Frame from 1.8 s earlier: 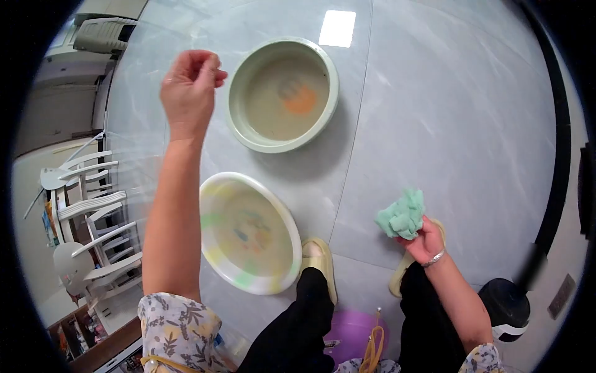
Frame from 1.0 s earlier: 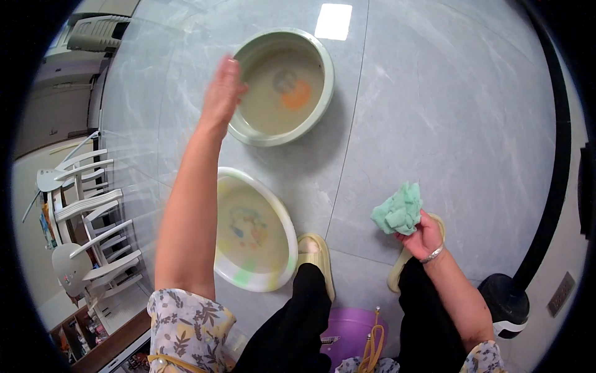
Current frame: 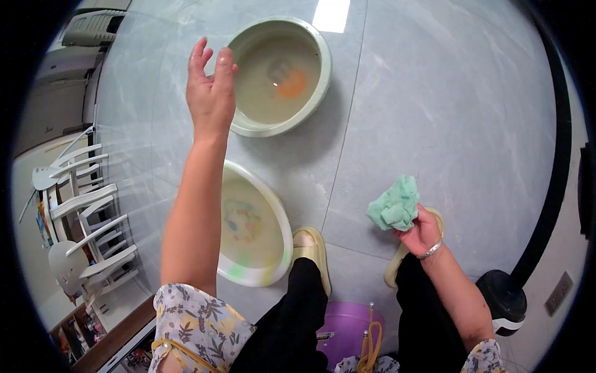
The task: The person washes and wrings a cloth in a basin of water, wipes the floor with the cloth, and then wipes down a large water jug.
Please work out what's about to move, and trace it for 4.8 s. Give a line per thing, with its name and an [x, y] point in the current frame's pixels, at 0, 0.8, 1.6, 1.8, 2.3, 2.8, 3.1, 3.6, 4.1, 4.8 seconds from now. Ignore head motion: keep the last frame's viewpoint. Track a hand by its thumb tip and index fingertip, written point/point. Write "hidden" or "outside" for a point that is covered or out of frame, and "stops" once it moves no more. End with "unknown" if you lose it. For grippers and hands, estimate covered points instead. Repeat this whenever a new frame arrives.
mint green cloth: [395, 204] [398, 193] [400, 192] [398, 191] [399, 192] [402, 196] stops
left hand: [230, 52]/[210, 45] [334, 157]/[338, 149] [351, 175]/[338, 161] [353, 175]/[336, 153] [323, 148]/[323, 145] [315, 143]/[314, 145] [336, 152]/[336, 147] [330, 145]/[331, 144] [196, 81]/[197, 80] [245, 100]/[246, 92]
right hand: [410, 208]/[398, 196] [415, 195]/[400, 183] [417, 194]/[403, 182] [416, 193]/[401, 181] [417, 193]/[401, 180] [418, 198]/[403, 186] stops

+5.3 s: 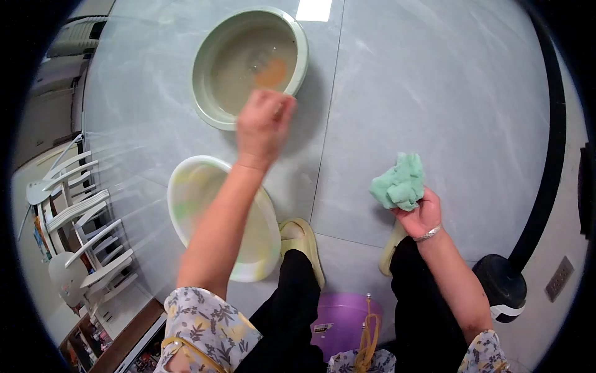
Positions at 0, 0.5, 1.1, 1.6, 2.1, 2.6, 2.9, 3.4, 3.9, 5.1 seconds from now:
mint green cloth: [399, 184] [399, 184] [399, 183] [399, 184] [399, 184] [399, 184] [399, 187] [398, 186] [399, 187] [367, 99]
left hand: [287, 104]/[288, 103] [334, 140]/[332, 137] [235, 92]/[234, 92] [336, 145]/[337, 131] [316, 130]/[316, 129] [240, 103]/[239, 103] [184, 68]/[184, 69] [245, 107]/[251, 86] [234, 82]/[235, 84] [259, 124]/[272, 127]
right hand: [415, 183]/[400, 174] [415, 183]/[400, 173] [415, 183]/[402, 174] [415, 182]/[400, 174] [416, 183]/[401, 173] [416, 184]/[402, 174] [414, 184]/[401, 176] [414, 184]/[400, 176] [414, 185]/[400, 176] [352, 102]/[346, 85]

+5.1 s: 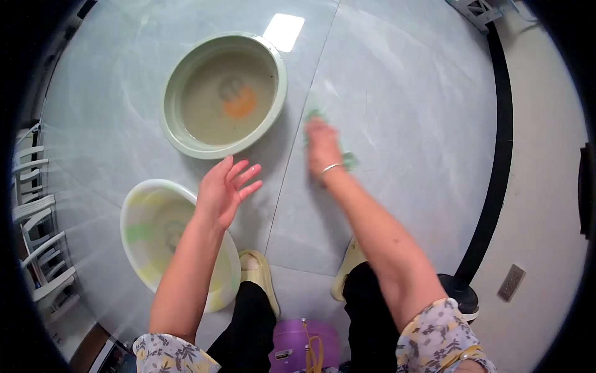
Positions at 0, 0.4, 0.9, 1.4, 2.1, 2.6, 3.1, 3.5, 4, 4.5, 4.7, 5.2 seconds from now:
mint green cloth: [328, 138] [310, 128] [270, 224] [391, 194] [370, 119] [234, 172] [280, 80] [251, 155] [301, 253] outside hidden hidden
left hand: [228, 154]/[236, 158] [170, 254]/[159, 236] [187, 242]/[180, 225] [180, 212]/[175, 194] [167, 244]/[155, 221] [159, 237]/[157, 221] [164, 230]/[162, 217] [166, 214]/[164, 199] [155, 272]/[144, 241] unknown
right hand: [313, 140]/[310, 123] [319, 124]/[307, 104] [274, 243]/[253, 236] [395, 203]/[401, 183] [376, 112]/[379, 102] [245, 184]/[232, 174] [274, 95]/[261, 73] [253, 173]/[232, 155] [314, 260]/[302, 244] outside unknown

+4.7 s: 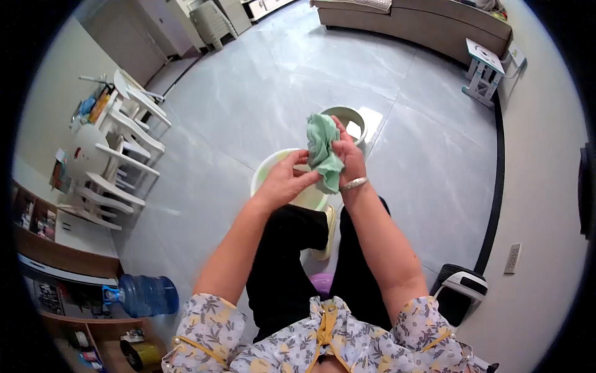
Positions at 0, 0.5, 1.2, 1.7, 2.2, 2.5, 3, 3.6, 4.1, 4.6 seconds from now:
mint green cloth: [323, 152] [312, 159] [280, 188] [286, 199] [289, 189] [293, 192] [301, 193] [301, 190] [310, 209] [308, 212]
left hand: [317, 173]/[312, 158] [289, 157]/[285, 151] [254, 188]/[253, 188] [283, 202]/[283, 206] [289, 196]/[287, 199] [289, 203]/[282, 206] [296, 207]/[292, 209] [298, 206]/[295, 206] [297, 221]/[294, 220] [295, 223]/[292, 222]
right hand: [334, 145]/[331, 119] [332, 140]/[334, 128] [289, 168]/[292, 166] [293, 192]/[291, 184] [297, 184]/[297, 177] [302, 183]/[299, 174] [302, 192]/[301, 189] [299, 195]/[300, 195] [334, 131]/[335, 132] [349, 135]/[351, 135]

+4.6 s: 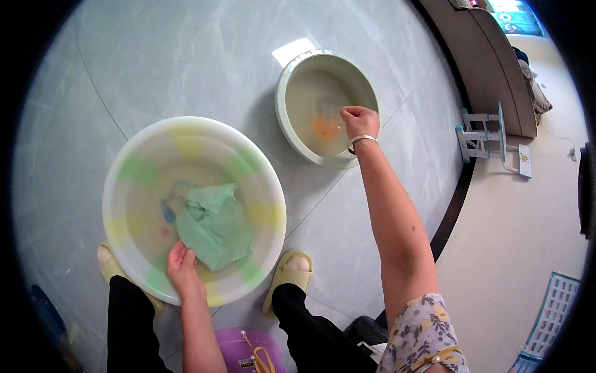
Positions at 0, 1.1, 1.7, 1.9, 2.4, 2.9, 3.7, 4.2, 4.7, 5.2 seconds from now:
mint green cloth: [214, 226] [208, 224] [202, 205] [183, 200] [192, 200] [195, 216] [191, 201] [195, 229] [194, 217] [193, 201]
left hand: [190, 250]/[183, 240] [184, 247]/[175, 239] [168, 228]/[156, 219] [169, 226]/[161, 221] [184, 207]/[209, 200] [180, 210]/[198, 197] [174, 215]/[181, 214] [173, 222]/[181, 206] [173, 223]/[184, 211] [184, 215]/[162, 206]
right hand: [344, 111]/[344, 109] [340, 120]/[327, 110] [238, 168]/[232, 159] [211, 176]/[206, 164] [198, 223]/[199, 194] [187, 230]/[188, 227] [204, 186]/[211, 174] [180, 266]/[168, 238] [172, 227]/[172, 221] [216, 173]/[220, 170]

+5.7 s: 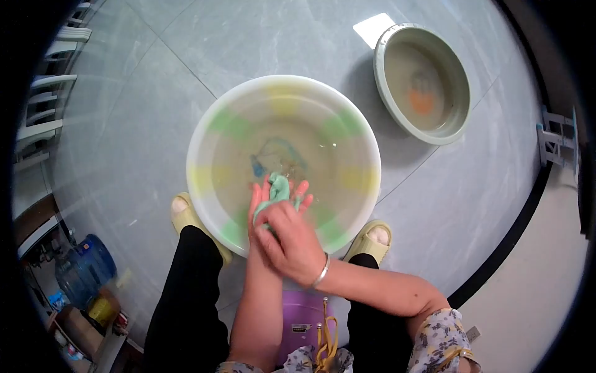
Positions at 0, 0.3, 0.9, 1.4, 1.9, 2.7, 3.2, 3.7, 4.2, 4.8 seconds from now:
mint green cloth: [277, 196] [279, 202] [288, 182] [271, 184] [280, 191] [257, 189] [260, 187] [269, 192] [279, 197] [250, 209]
left hand: [254, 184]/[276, 173] [265, 187]/[274, 176] [261, 186]/[260, 172] [256, 188]/[275, 178] [244, 194]/[275, 166] [251, 186]/[267, 174] [239, 181]/[266, 163] [242, 184]/[285, 169] [257, 182]/[279, 169] [240, 180]/[252, 200]
right hand: [262, 233]/[264, 222] [250, 238]/[251, 230] [314, 150]/[317, 141] [280, 196]/[281, 172] [242, 226]/[246, 208] [263, 195]/[262, 165] [260, 198]/[255, 169] [269, 185]/[270, 188] [281, 171]/[279, 139] [306, 180]/[308, 161]

